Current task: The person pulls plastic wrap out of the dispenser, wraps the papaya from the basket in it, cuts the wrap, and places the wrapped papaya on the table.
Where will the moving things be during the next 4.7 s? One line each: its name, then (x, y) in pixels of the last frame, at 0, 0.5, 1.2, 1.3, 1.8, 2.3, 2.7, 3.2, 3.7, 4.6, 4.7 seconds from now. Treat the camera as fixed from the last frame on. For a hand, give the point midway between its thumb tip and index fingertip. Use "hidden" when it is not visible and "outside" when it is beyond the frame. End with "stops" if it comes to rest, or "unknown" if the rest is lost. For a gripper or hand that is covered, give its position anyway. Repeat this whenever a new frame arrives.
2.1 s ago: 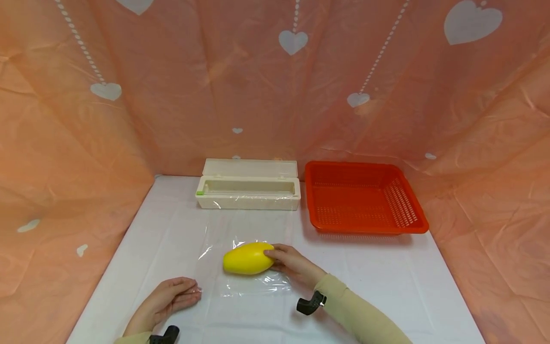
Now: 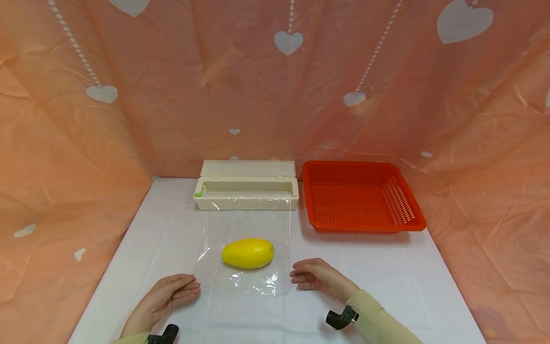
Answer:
yellow papaya: (248, 253) (248, 253) (248, 253) (248, 253) (248, 253) (248, 253) (249, 243) (249, 235) (250, 231) (250, 238) (250, 237)
clear plastic wrap sheet: (245, 250) (245, 250) (247, 246) (247, 246) (247, 246) (247, 243) (248, 236) stops
left hand: (192, 279) (193, 281) (192, 277) (190, 274) (193, 275) (193, 273) (195, 248) (204, 226) stops
right hand: (291, 269) (287, 282) (290, 269) (290, 269) (292, 270) (291, 259) (288, 241) (284, 224) (286, 223) (282, 230) (282, 230)

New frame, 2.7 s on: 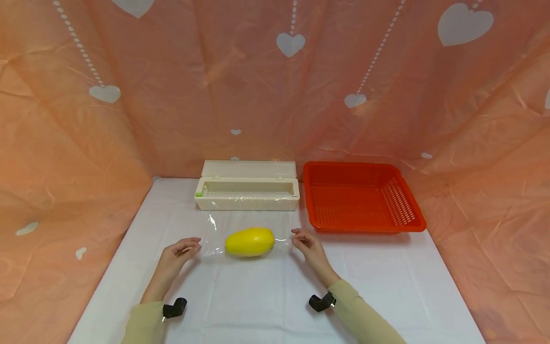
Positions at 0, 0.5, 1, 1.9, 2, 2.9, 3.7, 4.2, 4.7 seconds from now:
yellow papaya: (250, 243) (249, 235) stops
left hand: (196, 248) (205, 226) (206, 225) (208, 227) (208, 227) (212, 225) (212, 226) (204, 227) (217, 227)
right hand: (289, 241) (285, 224) (286, 223) (283, 230) (282, 230) (292, 230) (272, 244) (258, 239) (258, 237)

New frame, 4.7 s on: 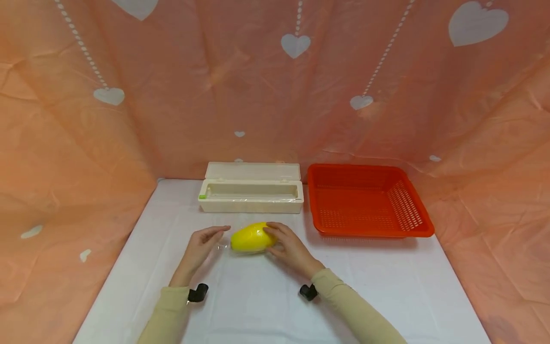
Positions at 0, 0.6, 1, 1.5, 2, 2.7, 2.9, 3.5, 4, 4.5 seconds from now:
yellow papaya: (253, 238) (254, 237) (254, 234) (255, 231) (256, 222) stops
clear plastic wrap sheet: (253, 236) (254, 235) (254, 232) (255, 229) (256, 221) (256, 219) stops
left hand: (220, 230) (238, 236) (236, 238) (236, 230) (236, 220) (234, 222) (228, 222) (223, 221) (219, 223) (211, 218)
right hand: (261, 240) (263, 239) (263, 235) (266, 231) (268, 221) (272, 215) (272, 216) (277, 220) (284, 220) (287, 215)

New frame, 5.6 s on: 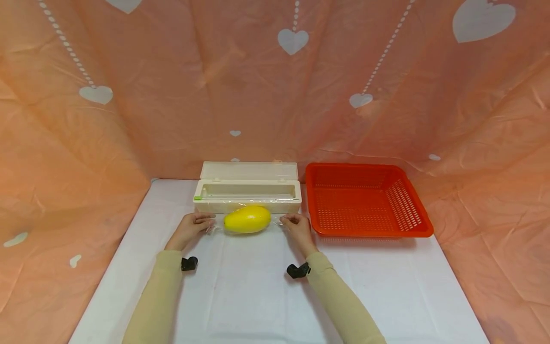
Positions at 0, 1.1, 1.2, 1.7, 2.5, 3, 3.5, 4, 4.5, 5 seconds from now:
left hand: (209, 219) (205, 222) (205, 222) (206, 222) (204, 220) (200, 222) (188, 216) (179, 196) (188, 193) (195, 198)
right hand: (279, 219) (277, 222) (277, 222) (276, 219) (279, 218) (282, 227) (272, 233) (245, 197) (237, 177) (222, 179)

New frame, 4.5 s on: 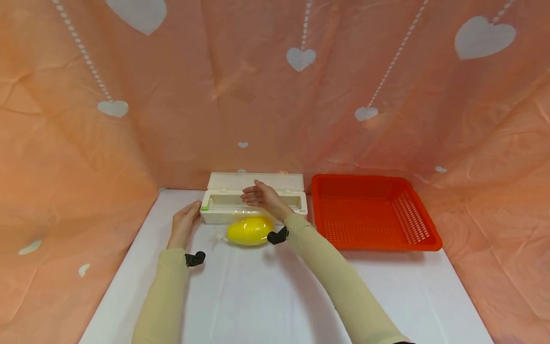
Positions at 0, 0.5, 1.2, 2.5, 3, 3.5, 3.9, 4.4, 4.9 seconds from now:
right hand: (244, 186) (229, 189) (206, 193) (200, 206) (205, 206) (208, 206) stops

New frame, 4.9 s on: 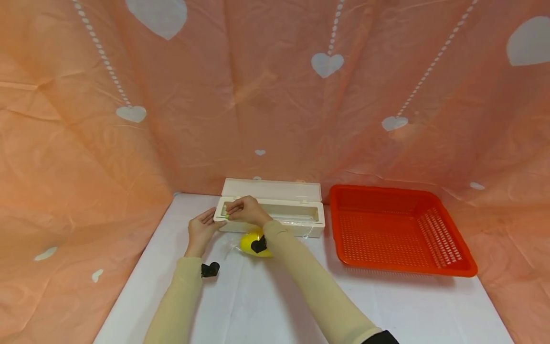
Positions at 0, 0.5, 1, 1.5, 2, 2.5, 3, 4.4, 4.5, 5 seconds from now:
green slide cutter: (226, 215) (229, 215) (236, 216) (236, 216) (236, 216) (239, 216) (272, 218) (310, 219) stops
right hand: (224, 215) (227, 215) (233, 215) (232, 215) (233, 215) (238, 217) (269, 216) (308, 218) stops

